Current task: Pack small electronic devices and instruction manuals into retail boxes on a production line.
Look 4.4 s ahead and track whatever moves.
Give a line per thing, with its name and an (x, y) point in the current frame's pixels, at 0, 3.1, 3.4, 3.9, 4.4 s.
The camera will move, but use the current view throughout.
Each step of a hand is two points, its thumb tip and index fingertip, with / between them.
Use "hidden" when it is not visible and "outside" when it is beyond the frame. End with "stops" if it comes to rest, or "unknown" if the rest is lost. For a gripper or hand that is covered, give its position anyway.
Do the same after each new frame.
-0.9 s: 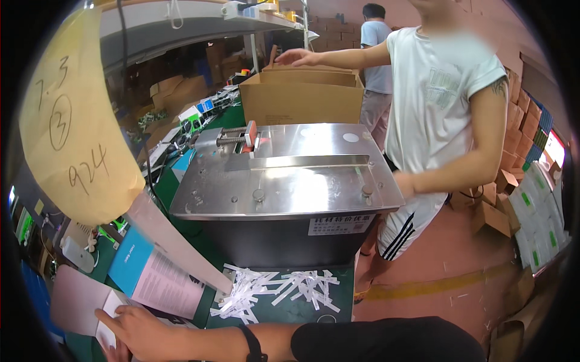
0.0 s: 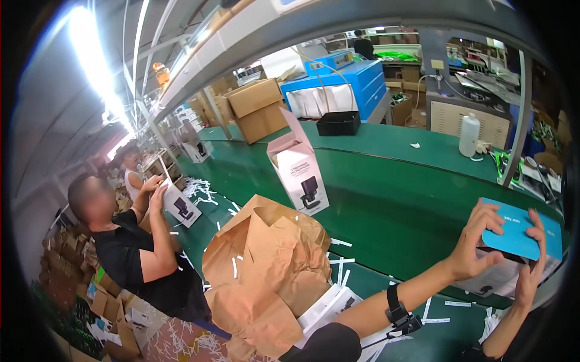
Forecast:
white retail box with blue lid: (507, 249) (495, 240) (491, 242) (509, 257) (509, 257)
left hand: (500, 258)/(497, 229) (494, 258)/(506, 236) (429, 310)/(423, 269) (334, 317)/(339, 292) (339, 320)/(339, 284)
right hand: (527, 261)/(529, 232) (521, 223)/(522, 220) (519, 247)/(524, 231) (438, 308)/(438, 304) (434, 315)/(433, 313)

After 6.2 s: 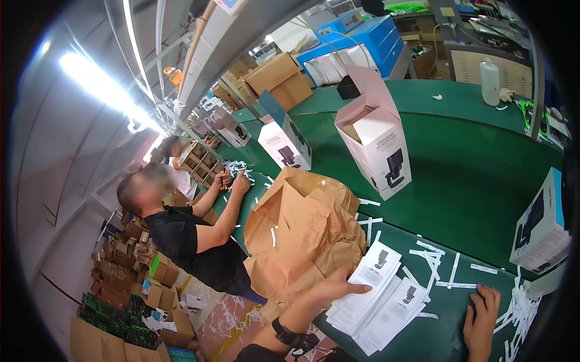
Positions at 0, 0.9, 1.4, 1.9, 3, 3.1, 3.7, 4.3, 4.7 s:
white retail box with blue lid: (374, 147) (374, 147) (374, 147) (374, 147) (437, 164) (452, 172) (481, 181) (497, 197) (502, 193)
stack of white instruction manuals: (364, 285) (327, 274) (356, 262) (377, 252) (397, 291) stops
white instruction manual: hidden hidden hidden hidden (395, 90) (427, 102) (463, 139) hidden hidden
left hand: (371, 286)/(366, 275) (305, 275)/(315, 249) (366, 284)/(372, 262) (358, 263)/(364, 243) (392, 100)/(383, 96) (426, 115)/(418, 111) (465, 149)/(455, 109) (491, 182)/(486, 133) (483, 163)/(471, 117)
right hand: (473, 310)/(475, 299) (466, 308)/(471, 294) (451, 303)/(457, 292) (455, 301)/(461, 288) (439, 177)/(482, 132) (464, 192)/(502, 143) (486, 194)/(532, 154) (529, 192)/(532, 170) (530, 189)/(527, 180)

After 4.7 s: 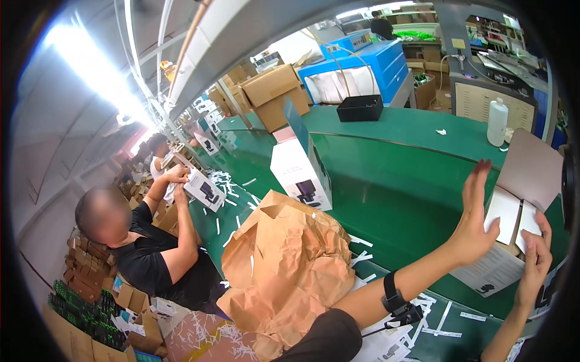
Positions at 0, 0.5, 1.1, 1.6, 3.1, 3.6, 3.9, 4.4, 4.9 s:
white retail box with blue lid: (503, 244) (512, 257) (509, 249) (509, 246) (516, 266) (545, 260) stops
white instruction manual: hidden hidden hidden hidden (385, 338) (375, 321) (388, 303) (298, 276) (331, 277)
left hand: (492, 217)/(491, 169) (508, 272)/(514, 229) (501, 262)/(508, 247) (500, 269)/(508, 247) (431, 234)/(433, 201) (336, 339)/(348, 321) (350, 314)/(360, 305) (276, 298)/(270, 288) (309, 295)/(305, 284)
right hand: (531, 243)/(529, 233) (530, 279)/(543, 247) (525, 265)/(541, 255) (534, 271)/(537, 260) unknown

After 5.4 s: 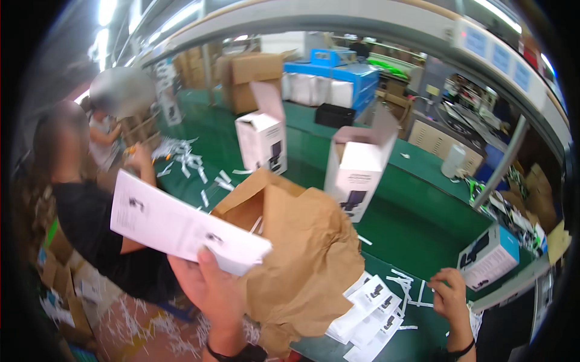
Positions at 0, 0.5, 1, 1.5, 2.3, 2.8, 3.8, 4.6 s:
white retail box with blue lid: (355, 174) (351, 183) (424, 214) (444, 226) (454, 225) (448, 225) (451, 235) (463, 237)
white instruction manual: (186, 226) (368, 121) (405, 149) (434, 164) (464, 193) hidden hidden hidden
left hand: (201, 247)/(186, 229) (342, 137)/(324, 104) (400, 159)/(394, 149) (426, 177)/(413, 151) (446, 171)/(447, 130) (443, 196)/(443, 178) (454, 229)/(453, 204) (462, 225)/(459, 207)
right hand: (438, 290)/(432, 284) (345, 171)/(347, 144) (449, 186)/(450, 181) (477, 223)/(478, 219) (466, 238)/(477, 229) (485, 230)/(493, 209) (472, 237)/(479, 237) (479, 241)/(494, 233)

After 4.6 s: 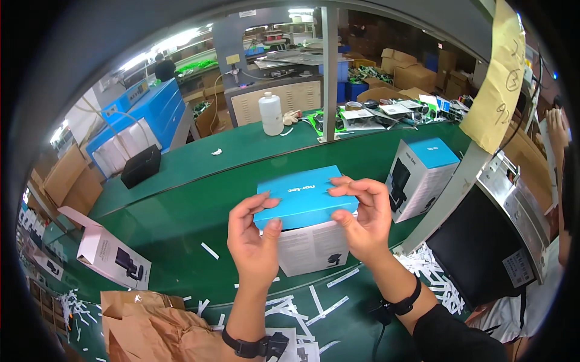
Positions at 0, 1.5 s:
white retail box with blue lid: (306, 222) (329, 219)
left hand: (283, 218)/(263, 197) (228, 344)/(208, 325)
right hand: (332, 216)/(351, 183) (372, 197)/(374, 190)

